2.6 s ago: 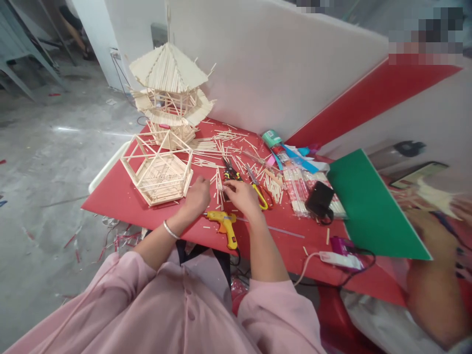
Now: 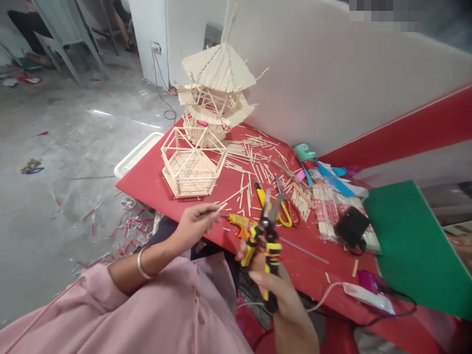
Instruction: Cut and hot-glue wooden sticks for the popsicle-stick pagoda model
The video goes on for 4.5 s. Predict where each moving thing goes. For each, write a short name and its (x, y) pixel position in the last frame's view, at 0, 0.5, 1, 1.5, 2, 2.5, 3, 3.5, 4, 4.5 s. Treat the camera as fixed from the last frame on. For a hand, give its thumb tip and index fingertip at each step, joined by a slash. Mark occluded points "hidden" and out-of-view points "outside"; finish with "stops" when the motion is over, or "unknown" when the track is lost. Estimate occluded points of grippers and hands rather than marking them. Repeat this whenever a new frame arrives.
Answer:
thin wooden stick: (223, 204) (180, 213) (184, 213) stops
left hand: (222, 213)/(222, 211) (186, 200)/(185, 205) (189, 196)/(188, 203) stops

